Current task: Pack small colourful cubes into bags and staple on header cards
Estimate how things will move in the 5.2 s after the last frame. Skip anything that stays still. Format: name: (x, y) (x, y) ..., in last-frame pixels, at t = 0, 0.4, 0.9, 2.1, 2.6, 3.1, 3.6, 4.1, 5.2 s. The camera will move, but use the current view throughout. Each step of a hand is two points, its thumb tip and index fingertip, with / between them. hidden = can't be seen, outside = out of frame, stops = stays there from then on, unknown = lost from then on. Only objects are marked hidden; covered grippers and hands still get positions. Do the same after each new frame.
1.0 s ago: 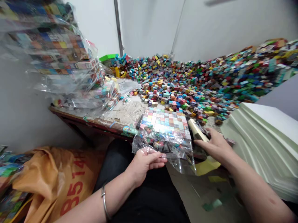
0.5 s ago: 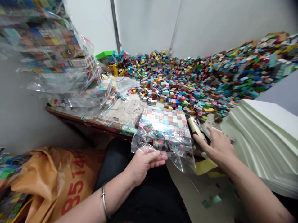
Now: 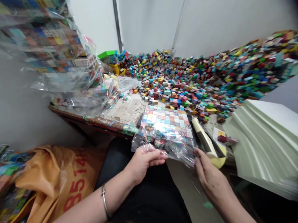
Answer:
clear bag of colourful cubes: (165, 131) (165, 132) (166, 133) (158, 145) (139, 162) (136, 160) (134, 162) (140, 161) (145, 154)
left hand: (161, 151)/(159, 154) (162, 153)/(161, 156) (152, 152)/(156, 157) (92, 102)/(97, 125) (99, 141)/(110, 145) (106, 144)/(112, 157) (109, 148)/(118, 159) (104, 144)/(109, 156) (111, 136)/(116, 140)
right hand: (192, 158)/(192, 147) (205, 161)/(197, 153) (188, 160)/(184, 156) unknown

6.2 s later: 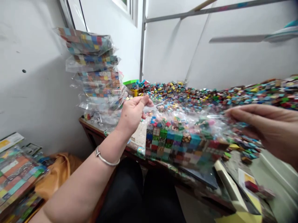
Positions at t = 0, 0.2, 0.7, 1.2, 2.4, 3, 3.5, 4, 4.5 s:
clear bag of colourful cubes: (186, 138) (189, 117) (179, 148) (176, 153) (178, 152) (177, 149) stops
left hand: (150, 95)/(153, 103) (159, 96)/(163, 100) (150, 155)/(155, 155) (165, 169)/(175, 176) (174, 167)/(178, 178) (173, 169)/(178, 179) (177, 173)/(180, 179) (179, 172)/(182, 175) (179, 173)/(182, 173)
right hand: (235, 104)/(231, 108) (239, 110)/(233, 113) (210, 174)/(205, 172) (209, 179)/(205, 174) (209, 193)/(205, 177) (183, 174)/(179, 170) (186, 173)/(179, 169) (187, 174)/(185, 180) (187, 176)/(182, 180)

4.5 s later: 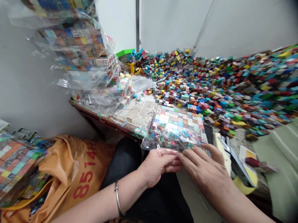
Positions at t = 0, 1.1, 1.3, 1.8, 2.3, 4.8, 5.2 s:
cream stapler: (225, 154) (225, 154) (225, 154) (229, 158) (250, 161) (182, 189) (181, 187)
left hand: (178, 156)/(181, 154) (175, 149)/(179, 153) (175, 149)/(179, 153) (175, 151)/(177, 152) (175, 152)/(175, 154) (176, 154)/(175, 156) (175, 155)/(176, 157)
right hand: (187, 158)/(181, 161) (216, 161)/(209, 150) (227, 162)/(241, 154) (219, 156)/(226, 152) (242, 150)/(237, 158) (187, 190)/(178, 183) (174, 193)/(174, 192)

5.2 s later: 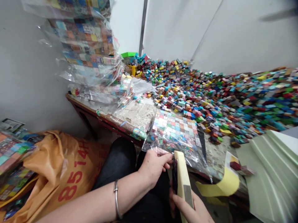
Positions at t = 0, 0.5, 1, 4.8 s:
clear bag of colourful cubes: (175, 136) (174, 137) (176, 139) (176, 142)
cream stapler: (183, 181) (180, 179) (184, 186) (225, 144)
left hand: (173, 155)/(173, 158) (172, 154)/(172, 159) (174, 156)/(174, 161) (177, 158)/(176, 163)
right hand: (171, 191)/(169, 191) (171, 192)/(169, 191) (176, 198)/(173, 187) (213, 146)/(218, 148)

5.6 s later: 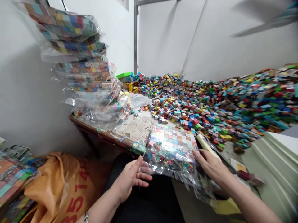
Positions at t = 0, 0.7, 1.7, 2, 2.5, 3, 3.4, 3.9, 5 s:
clear bag of colourful cubes: (172, 151) (163, 157) (174, 156) (171, 156) (172, 154) (169, 154) (167, 153) (167, 153) (172, 153)
left hand: (141, 158)/(148, 166) (155, 180)/(158, 188) (165, 151)/(169, 148) (175, 154)/(179, 146) (177, 155)/(181, 149) (175, 155)/(181, 149) (175, 156)/(181, 150) (175, 154)/(180, 148) (185, 158)/(192, 153)
right hand: (195, 150)/(195, 152) (180, 142)/(179, 145) (212, 180)/(208, 172) (207, 177)/(201, 166) (198, 166)/(191, 157) (191, 157)/(184, 151) (190, 154)/(182, 149) (192, 158)/(187, 157) (203, 161)/(199, 160)

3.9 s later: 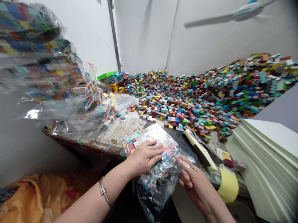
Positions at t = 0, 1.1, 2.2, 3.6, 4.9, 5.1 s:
clear bag of colourful cubes: (154, 158) (157, 157) (161, 159) stops
left hand: (161, 157)/(167, 149) (172, 160)/(178, 153) (155, 160)/(158, 150) (154, 163)/(157, 153) (153, 159)/(156, 149) (141, 164)/(138, 149)
right hand: (179, 158)/(175, 157) (190, 158)/(187, 158) (175, 221)/(165, 208) (158, 187)/(156, 191) (160, 197)/(159, 208) (161, 199)/(163, 213)

